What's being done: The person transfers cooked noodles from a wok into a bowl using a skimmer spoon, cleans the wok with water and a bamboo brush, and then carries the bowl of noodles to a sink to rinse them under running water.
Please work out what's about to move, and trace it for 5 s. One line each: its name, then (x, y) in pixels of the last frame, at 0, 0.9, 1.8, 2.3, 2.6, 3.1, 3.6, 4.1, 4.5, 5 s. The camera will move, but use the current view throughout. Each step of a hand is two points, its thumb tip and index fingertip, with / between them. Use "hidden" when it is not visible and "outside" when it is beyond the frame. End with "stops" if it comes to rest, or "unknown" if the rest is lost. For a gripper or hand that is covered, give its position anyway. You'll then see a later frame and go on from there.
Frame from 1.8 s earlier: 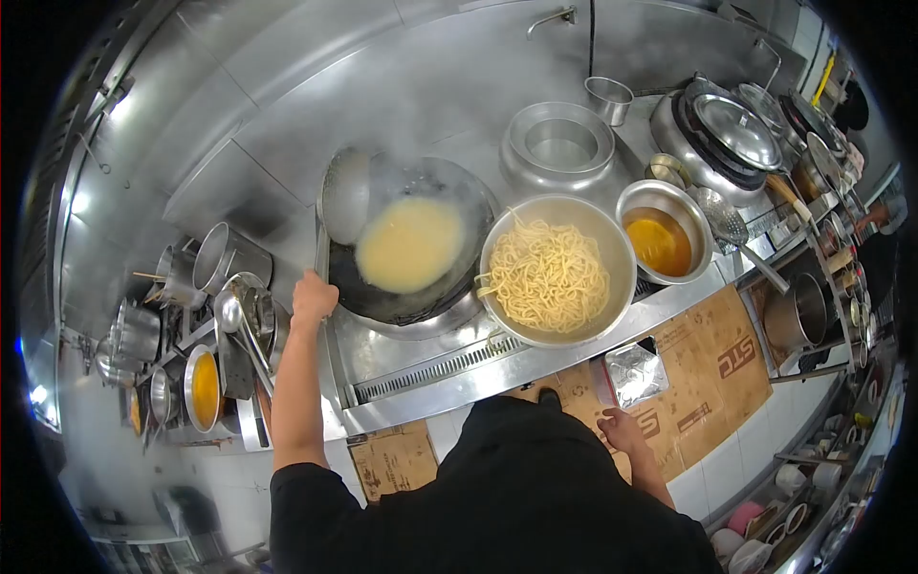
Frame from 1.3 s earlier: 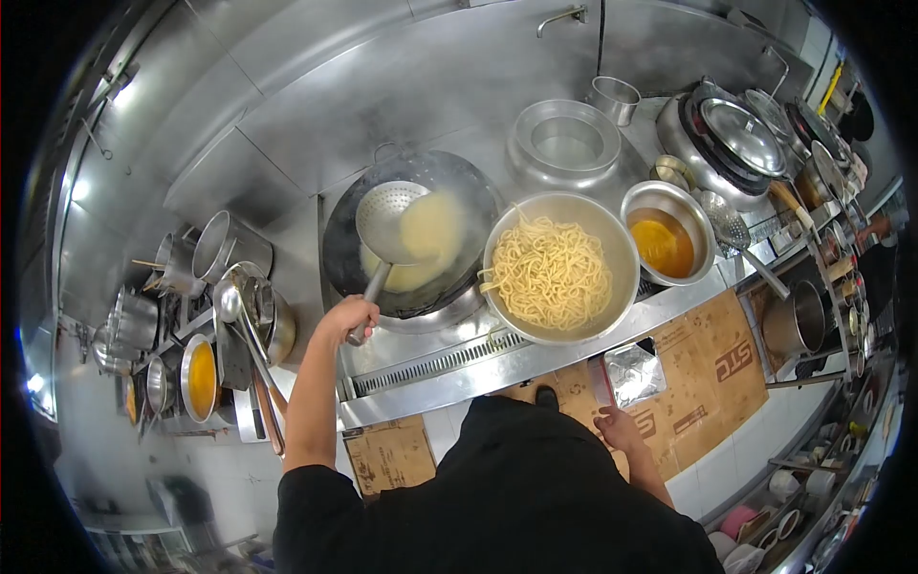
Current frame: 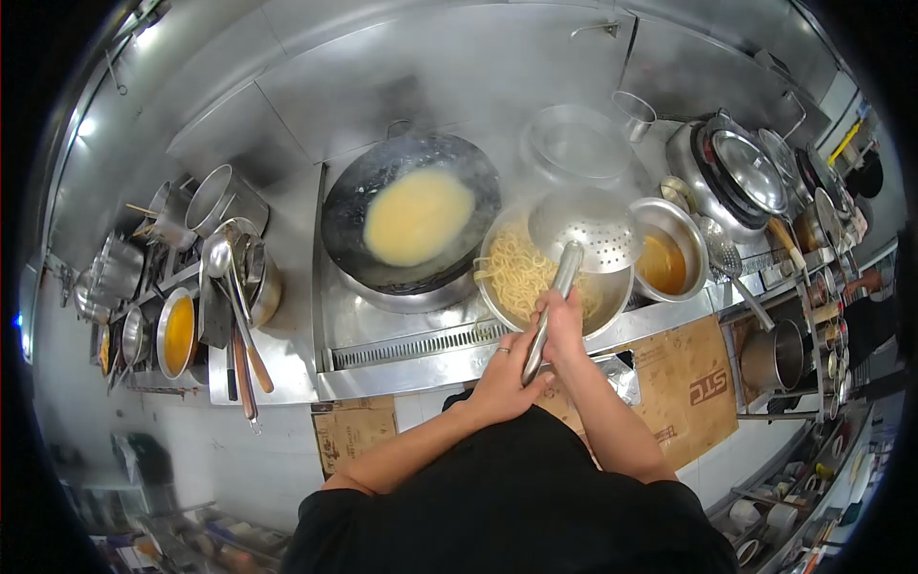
large perforated steel skimmer: (582, 235) (551, 253) (581, 284) (625, 288) (641, 290) (631, 284) (638, 285) (639, 276) (600, 194) (307, 217)
left hand: (539, 370)/(528, 326) (474, 364)/(470, 352) (521, 345)/(506, 314) (521, 297)/(522, 267) (575, 247)/(577, 217) (527, 324)/(498, 299) (502, 325)/(493, 311) (566, 249)/(550, 227) (487, 373)/(473, 359) (375, 394)/(365, 377)
right hand: (541, 291)/(551, 288) (557, 324)/(560, 321) (604, 358)/(615, 346) (622, 372)/(627, 366) (634, 375)/(637, 369) (634, 369)/(638, 366) (641, 371)/(646, 368) (646, 366)/(648, 359) (615, 328)/(616, 310) (339, 354)/(337, 341)

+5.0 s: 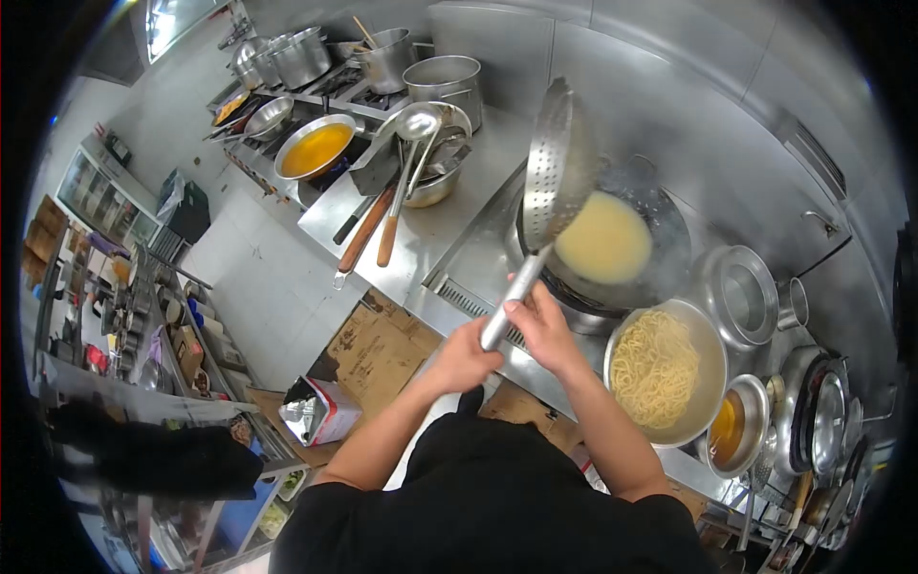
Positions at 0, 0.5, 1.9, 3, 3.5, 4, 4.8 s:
large perforated steel skimmer: (555, 172) (463, 270) stops
black two-handled wok: (608, 238) (608, 238) (635, 200) (614, 219) (600, 236) stops
left hand: (502, 358)/(502, 337) (394, 351)/(392, 338) (391, 417)/(390, 430) (417, 406)/(412, 407) (509, 409)/(502, 412) (560, 408)/(565, 413) (590, 389)/(583, 390)
right hand: (512, 305)/(512, 291) (568, 374)/(576, 367) (697, 233)/(697, 243) (586, 249)/(591, 265) (536, 404)/(543, 386) (593, 558)/(593, 558) (692, 430)/(694, 436)

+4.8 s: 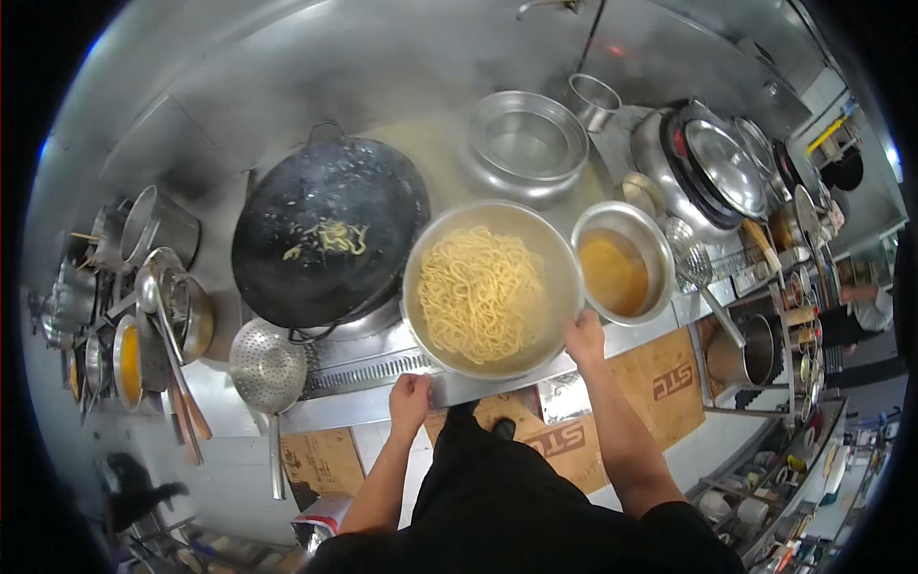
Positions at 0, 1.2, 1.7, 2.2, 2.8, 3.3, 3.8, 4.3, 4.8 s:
small steel water cup: (591, 102) (591, 102) (591, 102) (592, 96) (572, 107) (519, 114) (421, 177) (356, 153) (525, 99)
left hand: (427, 378)/(426, 380) (417, 335)/(415, 340) (409, 384)/(404, 391) (384, 463)/(381, 467) (415, 484)/(415, 488) (405, 501)/(405, 506) (321, 265)/(316, 256) (352, 237)/(345, 235) (255, 227)/(254, 225)
right hand: (567, 318)/(579, 317) (576, 326)/(584, 332) (603, 237)/(615, 232) (591, 116)/(606, 103) (555, 126)/(558, 121) (521, 127)/(539, 117) (411, 193)/(433, 154) (333, 210)/(314, 187) (514, 96)/(540, 90)

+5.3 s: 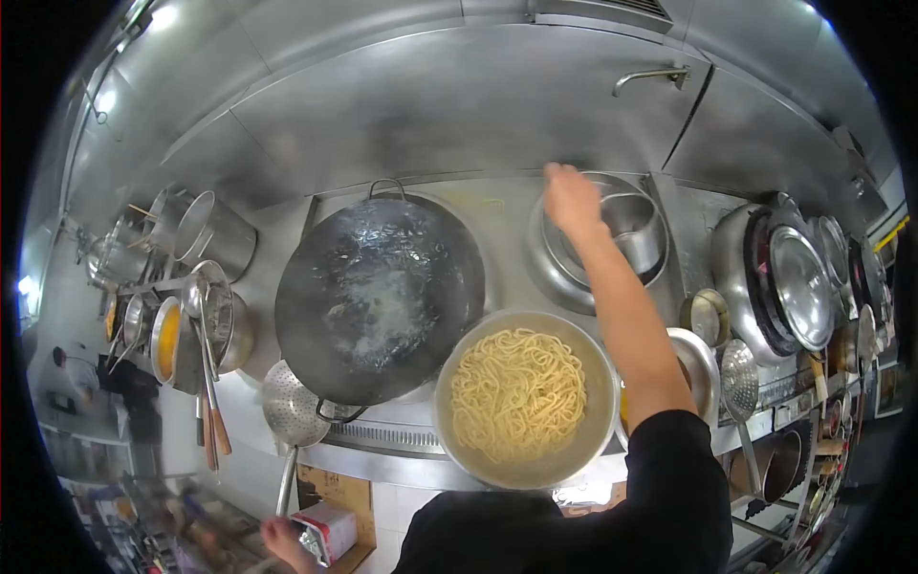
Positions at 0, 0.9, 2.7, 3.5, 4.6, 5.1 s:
left hand: (274, 516)/(279, 518) (374, 542)/(376, 546) unknown
right hand: (556, 192)/(560, 184) (503, 204)/(502, 200) unknown

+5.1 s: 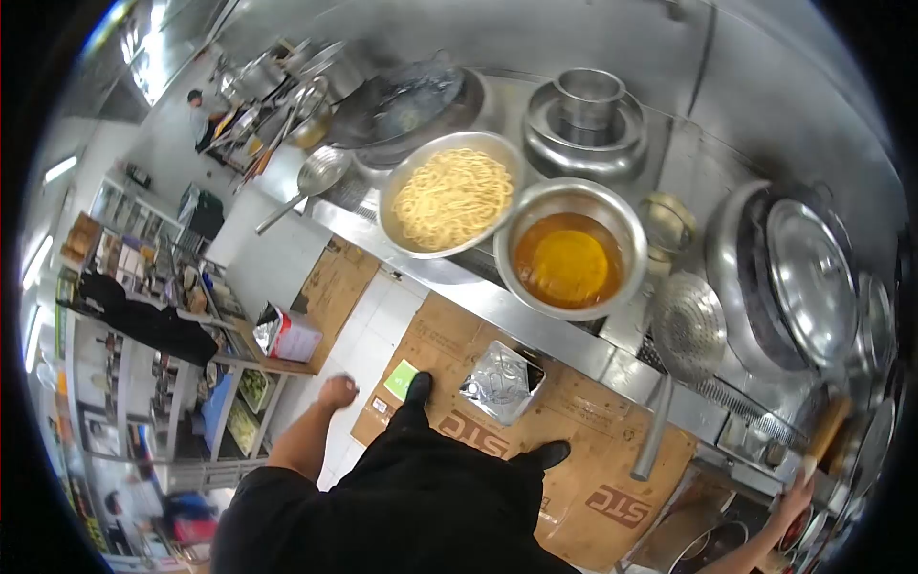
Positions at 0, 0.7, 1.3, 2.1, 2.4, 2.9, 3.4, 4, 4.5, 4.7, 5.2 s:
black two-handled wok: (399, 106) (399, 106) (393, 106) (377, 111) (371, 109) (377, 106) (382, 107) (386, 108) stops
bamboo wok brush: (823, 435) (346, 119) (366, 103) (359, 98) (334, 94) (335, 113) (360, 87) (354, 100) (360, 98) (355, 101) (349, 108)
left hand: (355, 387)/(350, 386) (321, 155)/(325, 142) (335, 152)/(337, 149) (316, 145)/(313, 142) (302, 137)/(299, 132) (305, 134)/(304, 132) (309, 137)/(308, 135) (313, 137)/(312, 135) (312, 135)/(312, 134) (315, 138)/(315, 137) (325, 144)/(327, 142)
right hand: (804, 469)/(808, 468) (321, 118)/(330, 109) (351, 121)/(356, 118) (350, 98)/(370, 95) (328, 108)/(346, 95) (330, 116)/(336, 112) (345, 103)/(353, 98) (345, 116)/(354, 110) (354, 106)/(363, 101) (350, 106)/(360, 102) (345, 116)/(354, 109)

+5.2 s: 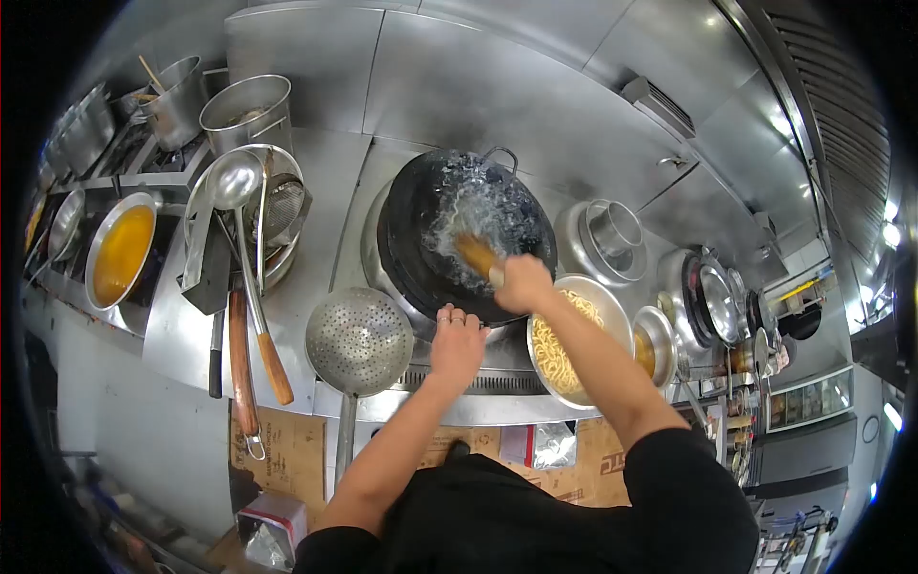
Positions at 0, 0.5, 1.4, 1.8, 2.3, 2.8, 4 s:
bamboo wok brush: (479, 258) (483, 216) (506, 252) (511, 205) (468, 253) (524, 262) (451, 266)
right hand: (504, 282)/(506, 268) (498, 260)/(500, 248) (517, 282)/(515, 278) (522, 256)/(522, 251) (500, 290)/(499, 275) (528, 294)/(526, 286) (483, 296)/(472, 267)

